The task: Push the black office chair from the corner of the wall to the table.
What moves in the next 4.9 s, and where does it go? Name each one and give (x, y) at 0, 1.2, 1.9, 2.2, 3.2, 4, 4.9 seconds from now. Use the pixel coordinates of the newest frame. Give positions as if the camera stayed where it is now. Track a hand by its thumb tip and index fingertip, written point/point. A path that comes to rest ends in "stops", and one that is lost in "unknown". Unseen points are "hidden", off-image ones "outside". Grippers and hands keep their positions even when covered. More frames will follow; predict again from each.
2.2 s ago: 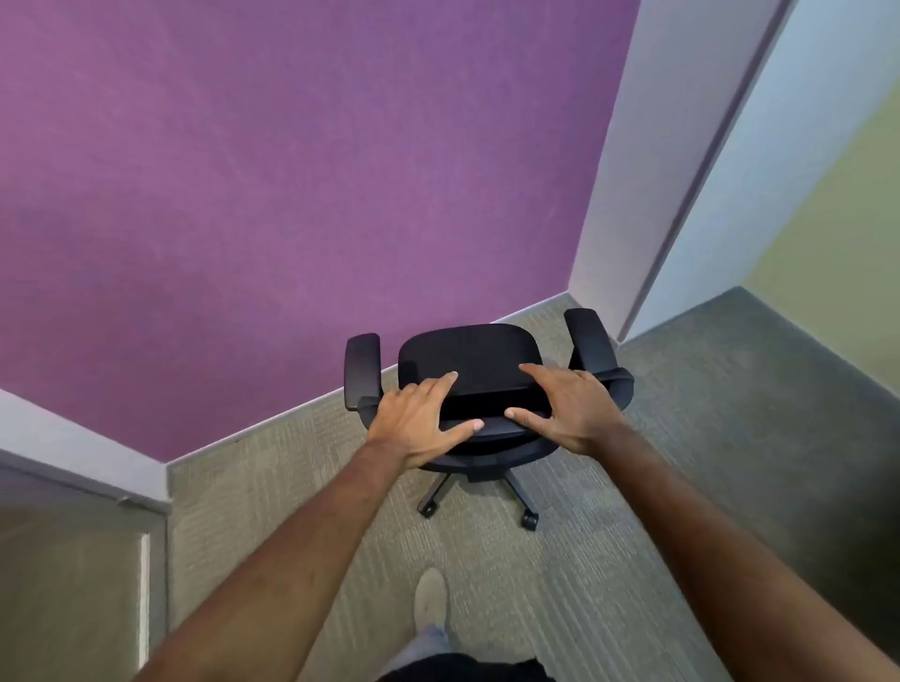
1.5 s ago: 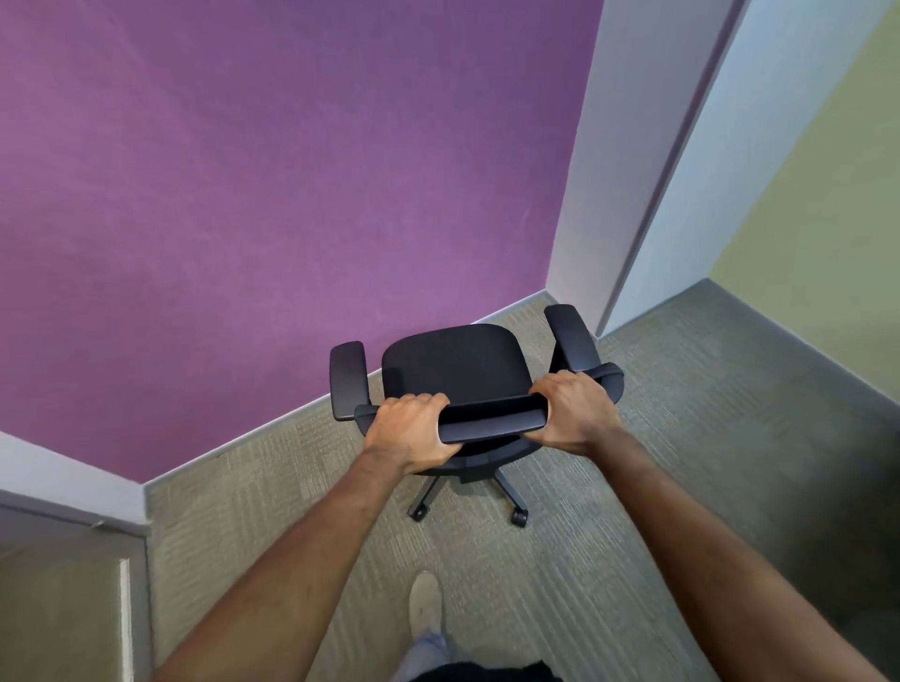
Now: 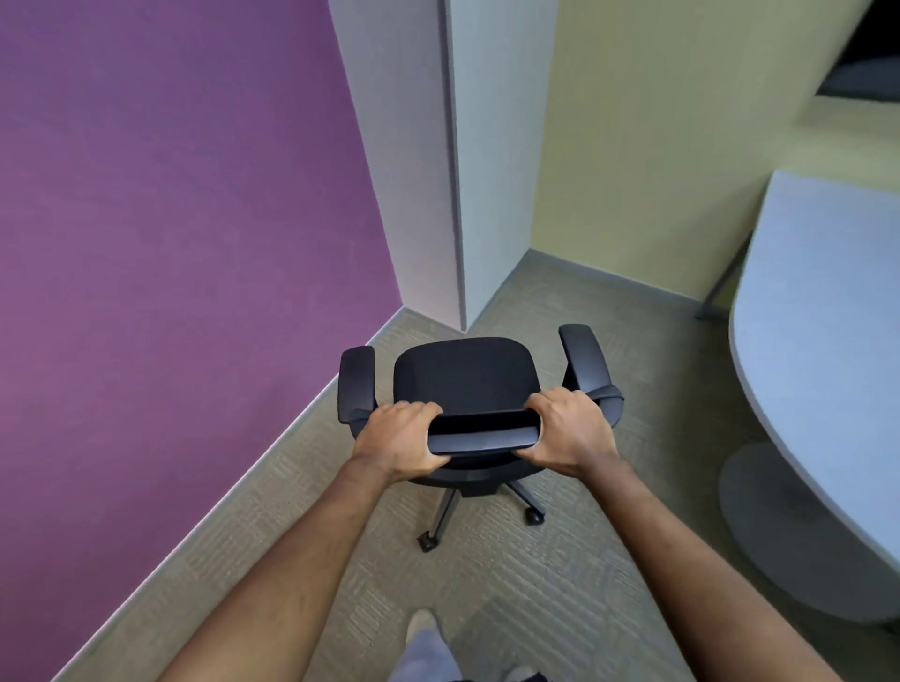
black office chair: (475, 419) (539, 283) (577, 219) (577, 193) (604, 173) (593, 172) (575, 176)
left hand: (451, 451)/(438, 417) (528, 290)/(525, 268) (557, 218)/(560, 205) (551, 192)/(561, 185) (571, 166)/(588, 158) (580, 149)/(583, 161) (573, 158)/(566, 178)
right hand: (511, 446)/(532, 422) (558, 304)/(588, 299) (573, 226)/(607, 235) (567, 203)/(595, 217) (581, 182)/(605, 193) (599, 173)/(607, 194) (574, 170)/(569, 191)

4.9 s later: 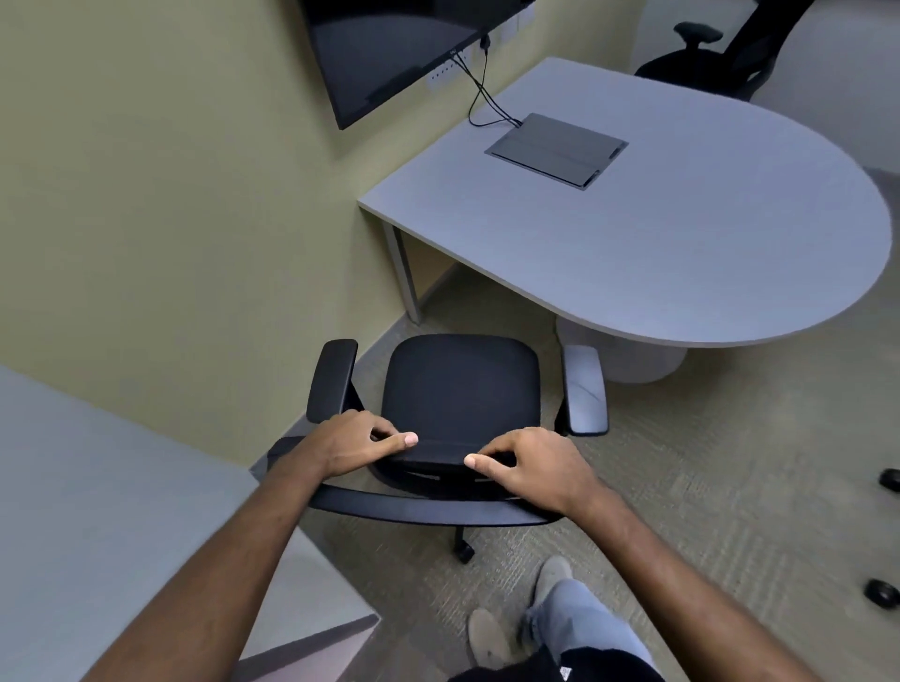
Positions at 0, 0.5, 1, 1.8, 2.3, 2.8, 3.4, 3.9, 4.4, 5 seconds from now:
black office chair: (453, 443) (479, 426) (475, 423) (466, 420) (461, 427) (461, 431) (458, 430) (441, 434) stops
left hand: (422, 435)/(406, 448) (518, 404)/(498, 383) (521, 427)/(501, 415) (520, 445)/(503, 444) (517, 447)/(501, 445) (519, 447)/(502, 445) (497, 428)/(481, 424) (376, 367)/(361, 351) (356, 347)/(329, 349) (348, 340)/(342, 365)
right hand: (472, 448)/(482, 464) (581, 383)/(581, 386) (582, 366)/(595, 370) (571, 359)/(570, 382) (566, 376)/(567, 396) (565, 383)/(565, 402) (557, 386)/(578, 375) (553, 401)/(575, 379) (552, 400)/(574, 378) (524, 396)/(541, 374)

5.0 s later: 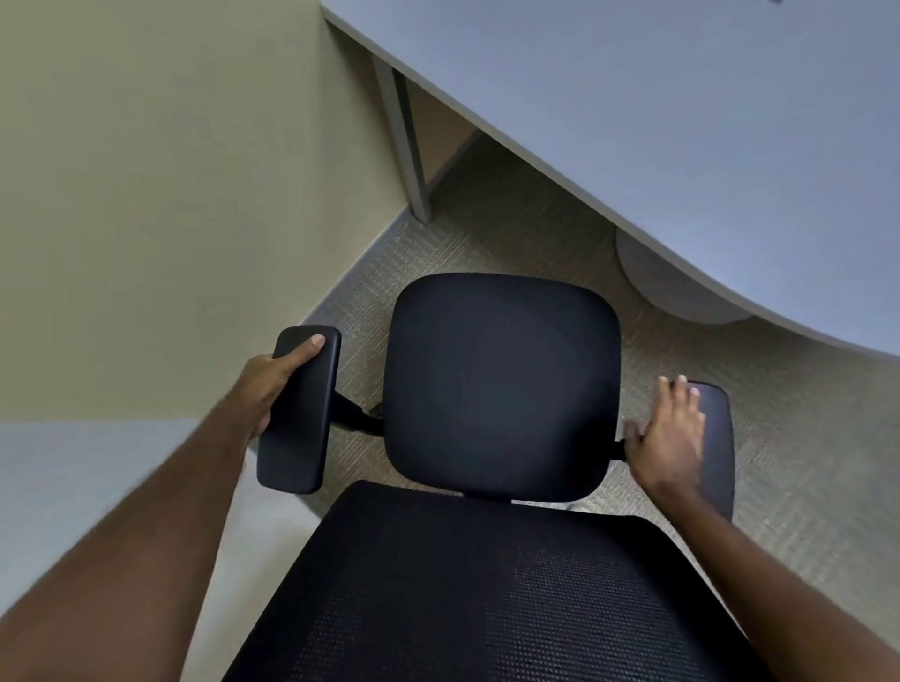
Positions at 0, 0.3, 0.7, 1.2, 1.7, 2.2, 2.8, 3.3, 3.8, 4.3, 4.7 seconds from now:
black office chair: (489, 499) (490, 498) (486, 497) (492, 495) (484, 495) (484, 506) (499, 561) (557, 654) outside outside outside
left hand: (323, 341)/(318, 368) (317, 330)/(313, 364) (315, 334)/(312, 370) (332, 368)/(323, 402) (338, 364)/(328, 398) (340, 364)/(332, 393) (414, 436)/(386, 412) (527, 600)/(470, 513) outside outside outside
right hand: (623, 423)/(653, 386) (462, 419)/(481, 375) (348, 516)/(380, 492) (364, 535)/(397, 503) (357, 526)/(390, 496) (367, 519)/(399, 499) (446, 554)/(484, 517) (538, 674)/(574, 585) outside outside outside

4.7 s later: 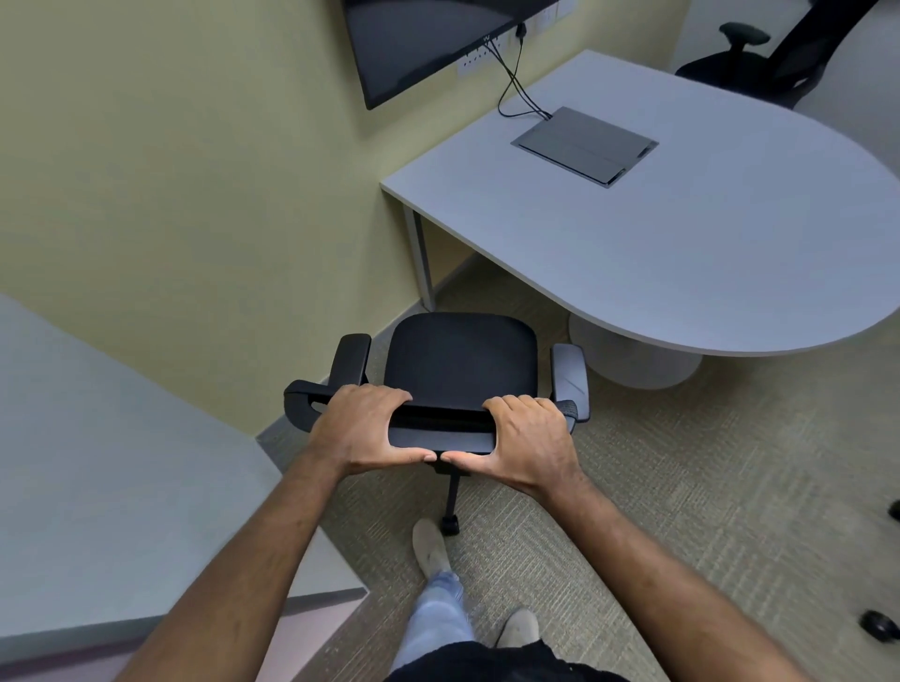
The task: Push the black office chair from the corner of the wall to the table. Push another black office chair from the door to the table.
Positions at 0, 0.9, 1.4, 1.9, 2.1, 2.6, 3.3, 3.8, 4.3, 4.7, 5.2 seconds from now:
black office chair: (450, 411) (464, 333) (468, 303) (465, 291) (464, 285) (461, 281) (459, 279) (480, 293) (473, 290) stops
left hand: (434, 452)/(409, 397) (421, 303)/(413, 274) (431, 242)/(431, 219) (426, 214)/(425, 198) (422, 210)/(423, 194) (418, 198)/(424, 184) (418, 198)/(424, 183) (495, 211)/(498, 195) (678, 329)/(676, 309) (899, 468)/outside outside
right hand: (445, 452)/(493, 419) (428, 299)/(477, 300) (435, 234)/(481, 246) (430, 205)/(474, 225) (426, 200)/(470, 219) (430, 193)/(466, 207) (430, 197)/(466, 206) (508, 226)/(536, 221) (718, 360)/(751, 361) outside outside

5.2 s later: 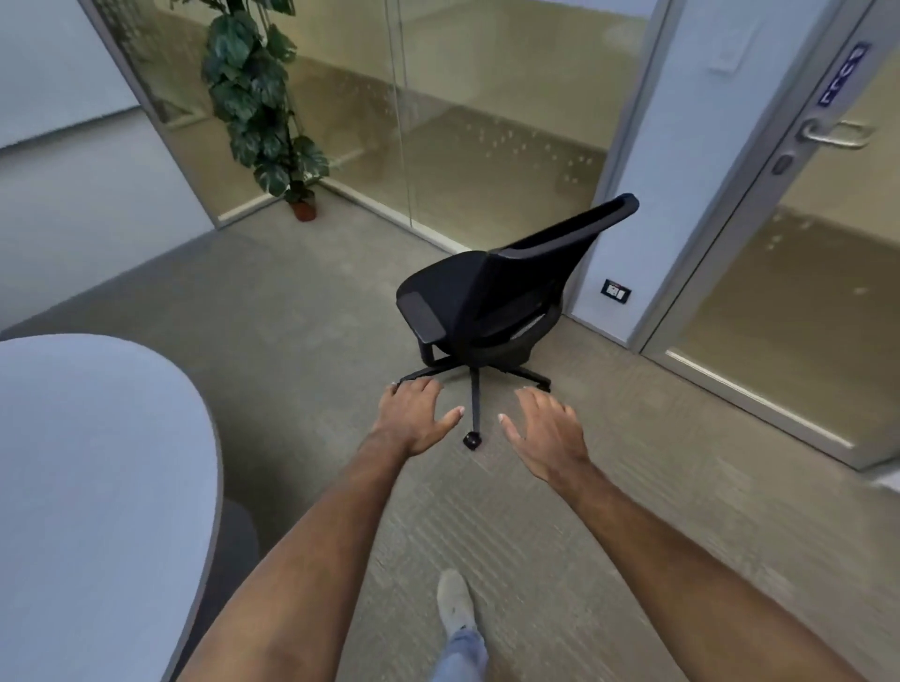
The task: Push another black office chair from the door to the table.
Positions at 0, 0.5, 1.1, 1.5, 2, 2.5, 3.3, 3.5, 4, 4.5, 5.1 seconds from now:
black office chair: (485, 302) (485, 302) (492, 315) (493, 322) (473, 315) (431, 311) (349, 342) (339, 353) (328, 386) (316, 398) (316, 404)
left hand: (464, 406)/(440, 383) (529, 264)/(512, 247) (592, 238)/(556, 223) (578, 236)/(536, 235) (540, 228)/(502, 228) (487, 218)/(449, 225) (425, 208)/(397, 230) (417, 208)/(392, 233) (396, 214)/(377, 243) (370, 207)/(357, 239) (364, 212)/(346, 244)
right hand: (504, 415)/(521, 392) (572, 274)/(590, 259) (597, 240)/(589, 204) (591, 226)/(581, 221) (559, 215)/(553, 209) (502, 208)/(493, 200) (419, 200)/(402, 198) (405, 201)/(387, 200) (374, 209)/(354, 211) (342, 207)/(324, 210) (341, 209)/(320, 217)

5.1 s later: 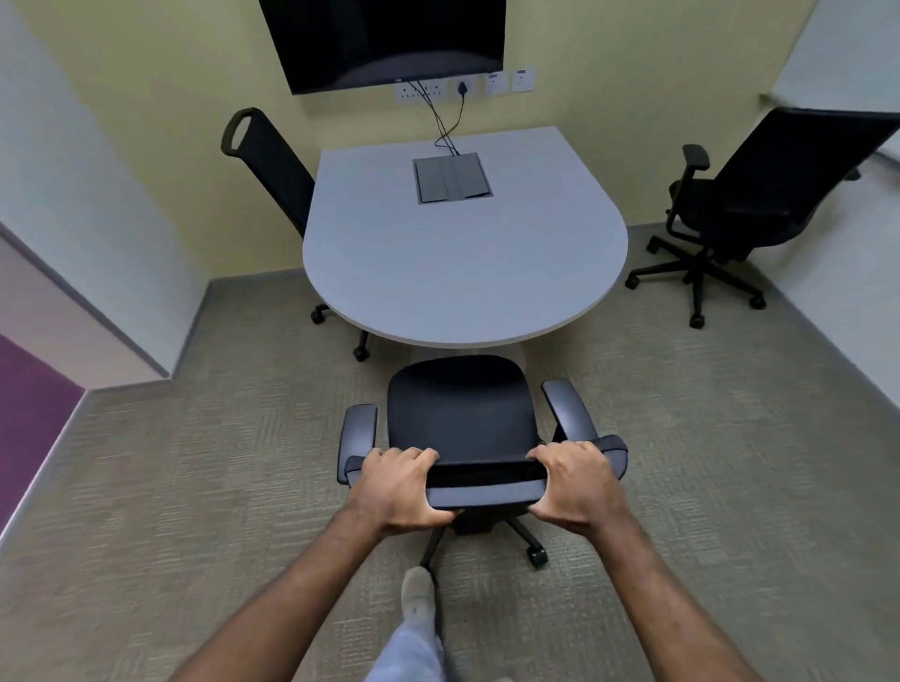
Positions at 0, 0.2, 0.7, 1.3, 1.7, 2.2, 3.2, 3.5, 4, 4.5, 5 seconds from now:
black office chair: (471, 457) (469, 456) (469, 472) (492, 517) (547, 562) (535, 547) (508, 456) (516, 471) (549, 499) (551, 483) (530, 449)
left hand: (461, 511)/(436, 461) (461, 510)/(436, 462) (455, 530)/(433, 482) (492, 600)/(462, 539) (538, 668)/(500, 591) (497, 624)/(474, 550) (489, 516)/(469, 456) (498, 533)/(472, 474) (531, 566)/(498, 502) (538, 545)/(505, 490) (508, 501)/(484, 453)
right hand: (523, 502)/(533, 470) (524, 503)/(534, 468) (523, 521)/(533, 485) (578, 590)/(581, 546) (634, 647)/(625, 597) (594, 618)/(597, 573) (593, 502)/(590, 466) (603, 519)/(601, 484) (642, 549)/(639, 508) (643, 525)/(636, 486) (614, 493)/(613, 460)

